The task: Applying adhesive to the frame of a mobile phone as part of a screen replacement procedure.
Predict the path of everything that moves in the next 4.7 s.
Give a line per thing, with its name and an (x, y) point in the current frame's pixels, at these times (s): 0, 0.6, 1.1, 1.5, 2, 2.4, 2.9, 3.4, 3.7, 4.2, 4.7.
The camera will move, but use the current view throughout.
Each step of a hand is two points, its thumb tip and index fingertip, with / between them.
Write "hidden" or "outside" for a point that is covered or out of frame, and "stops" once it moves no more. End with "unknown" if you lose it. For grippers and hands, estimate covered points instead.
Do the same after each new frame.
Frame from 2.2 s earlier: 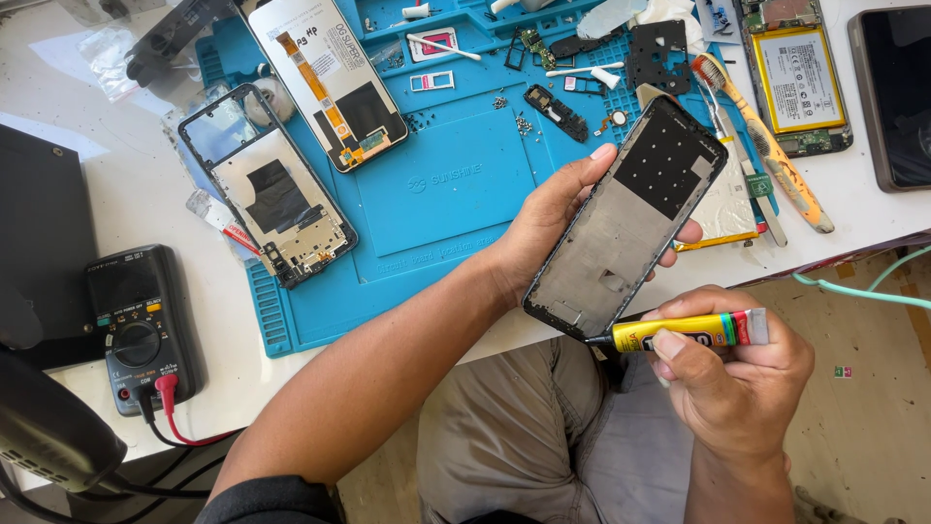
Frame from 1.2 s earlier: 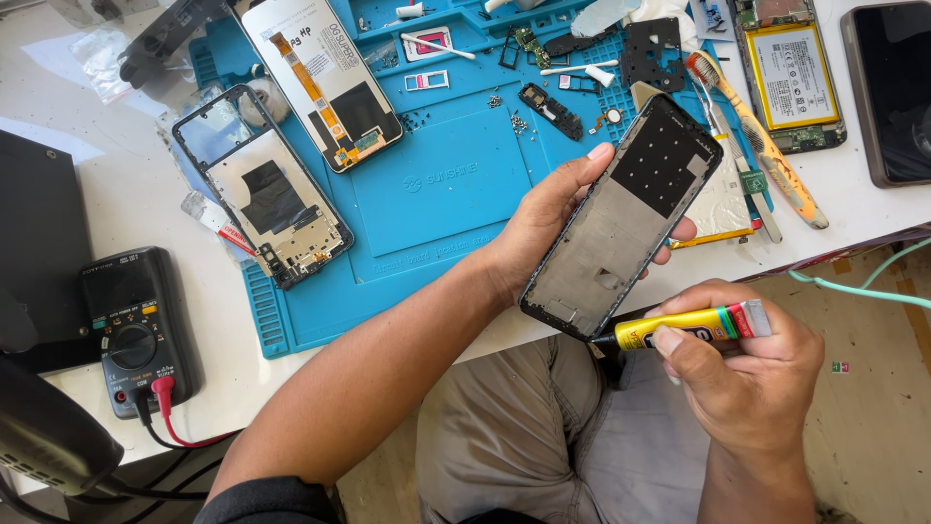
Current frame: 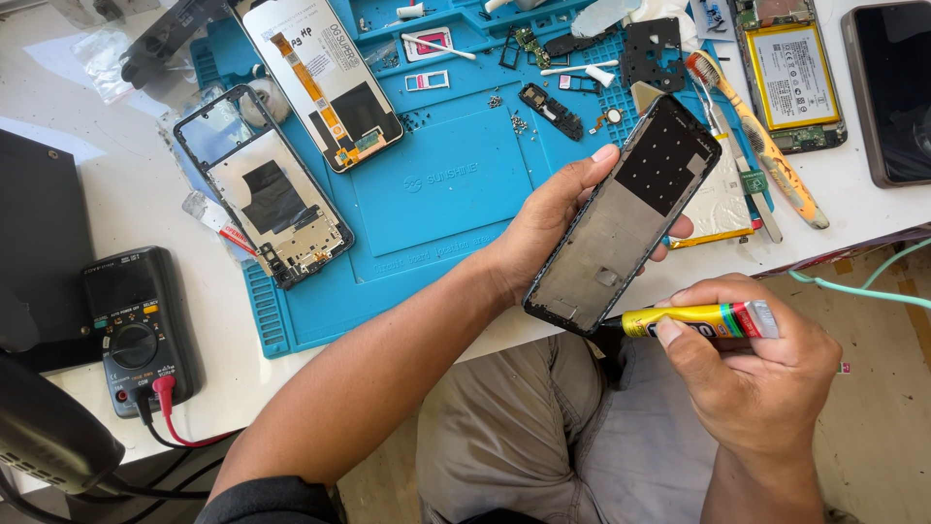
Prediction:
yellow adhesive tube: (695, 320) (704, 315) (711, 310) (733, 312) (748, 349) (734, 337) (724, 331) (725, 328) stops
left hand: (610, 149)/(681, 184) (610, 150)/(681, 185) (609, 149)/(682, 185) (606, 147)/(680, 183) (592, 138)/(674, 162) stops
right hand: (669, 314)/(680, 305) (678, 307)/(690, 299) (689, 299)/(700, 291) (704, 303)/(716, 289) (723, 362)/(770, 339) (713, 345)/(753, 325) (705, 340)/(741, 318) (708, 340)/(744, 315) (706, 337)/(741, 314) stops

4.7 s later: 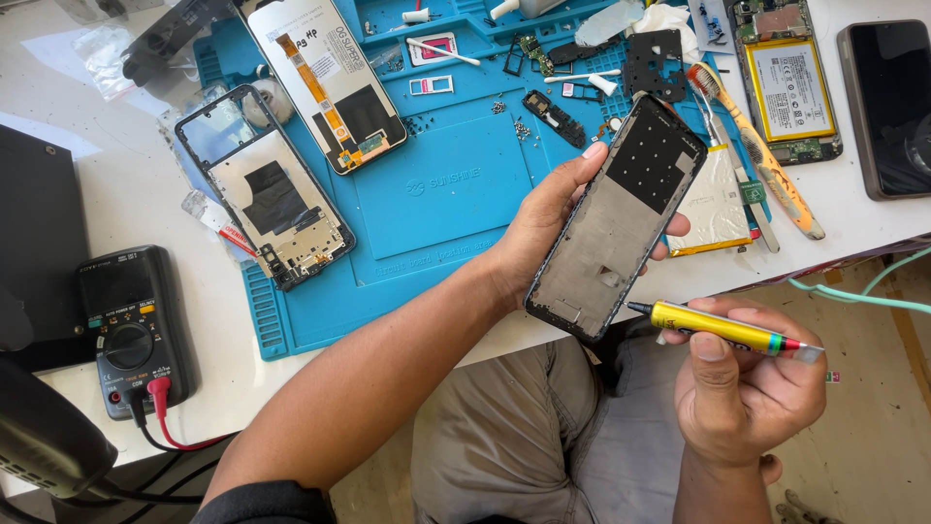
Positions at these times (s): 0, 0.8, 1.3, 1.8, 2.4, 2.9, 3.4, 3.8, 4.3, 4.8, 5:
yellow adhesive tube: (726, 330) (731, 325) (732, 323) (737, 318) (746, 311) (750, 307) (754, 303) (758, 300) (762, 295) stops
right hand: (710, 339)/(744, 317) (716, 332)/(754, 316) (716, 330)/(753, 315) (722, 322)/(758, 310) (730, 312)/(759, 304) (733, 307)/(766, 308) (740, 303)/(771, 303) (742, 301)/(776, 295) (744, 295)/(789, 289) stops

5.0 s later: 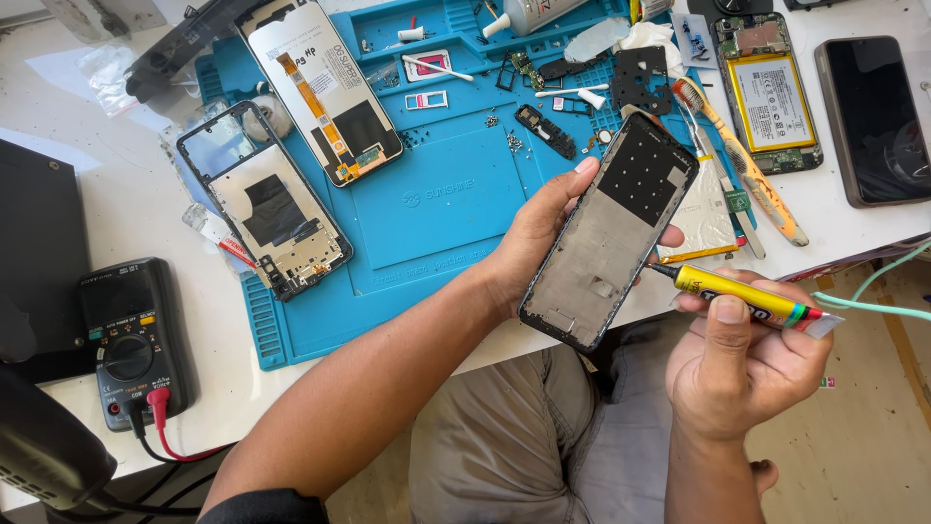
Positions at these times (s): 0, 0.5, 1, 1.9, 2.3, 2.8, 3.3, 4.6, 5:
yellow adhesive tube: (746, 297) (752, 292) (754, 289) (761, 284) (765, 278) (775, 270) (773, 272) (783, 263) (786, 261)
left hand: (594, 161)/(666, 186) (594, 160)/(669, 186) (595, 163)/(664, 193) (597, 167)/(665, 200) (597, 166)/(656, 214) (597, 166)/(662, 205) stops
right hand: (733, 299)/(770, 287) (737, 293)/(775, 285) (740, 291)/(778, 285) (749, 286)/(785, 280) (751, 280)/(793, 276) (761, 269)/(800, 267) (757, 274)/(799, 270) (770, 265)/(806, 259) (773, 263)/(809, 258)

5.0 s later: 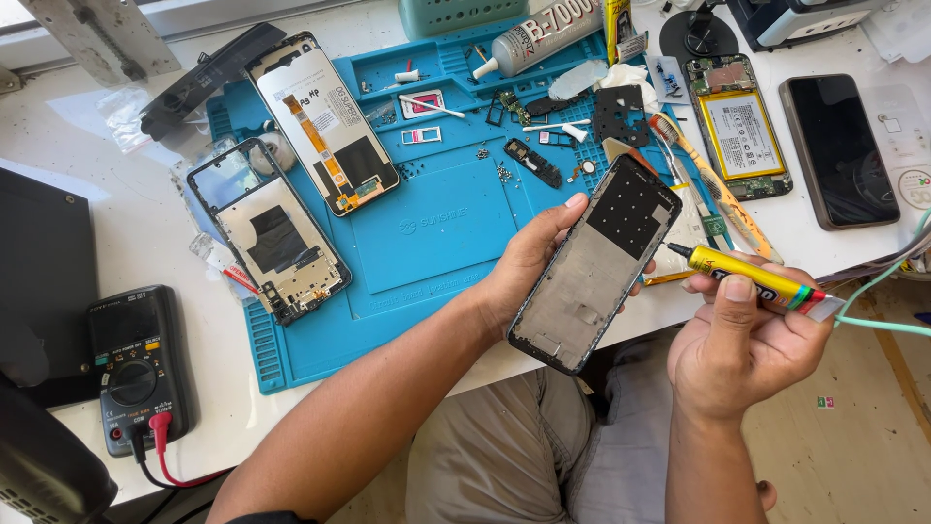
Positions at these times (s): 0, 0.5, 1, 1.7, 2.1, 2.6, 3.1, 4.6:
yellow adhesive tube: (756, 278) (763, 270) (762, 269) (759, 274) (765, 268) (767, 267) (773, 264) (773, 262)
right hand: (743, 280)/(778, 275) (749, 271)/(786, 264) (746, 272)/(786, 263) (742, 275)/(777, 265) (749, 270)/(791, 258) (750, 267)/(794, 257) (758, 264)/(793, 262) (761, 262)/(795, 262)

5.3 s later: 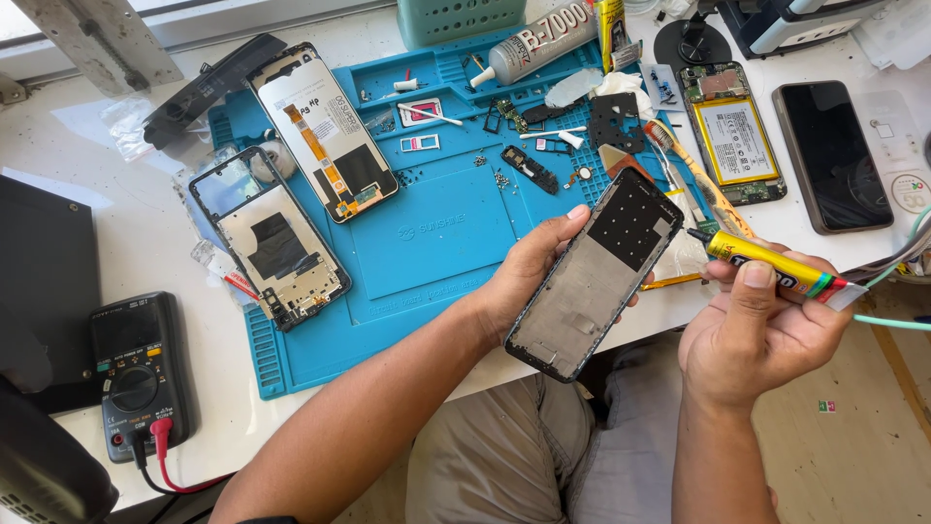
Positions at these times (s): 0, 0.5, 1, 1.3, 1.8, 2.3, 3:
black and gray phone frame: (595, 274) (595, 275) (581, 263) stops
yellow adhesive tube: (777, 263) (789, 260) (750, 283) (737, 281) (767, 288) (817, 184) outside
left hand: (583, 208)/(641, 247) (585, 209)/(641, 247) (562, 194)/(633, 225) (560, 190)/(635, 216) stops
right hand: (762, 265)/(798, 263) (772, 262)/(807, 259) (744, 305)/(761, 281) (727, 303)/(756, 287) (801, 301)/(741, 264) (813, 194)/(807, 172) outside

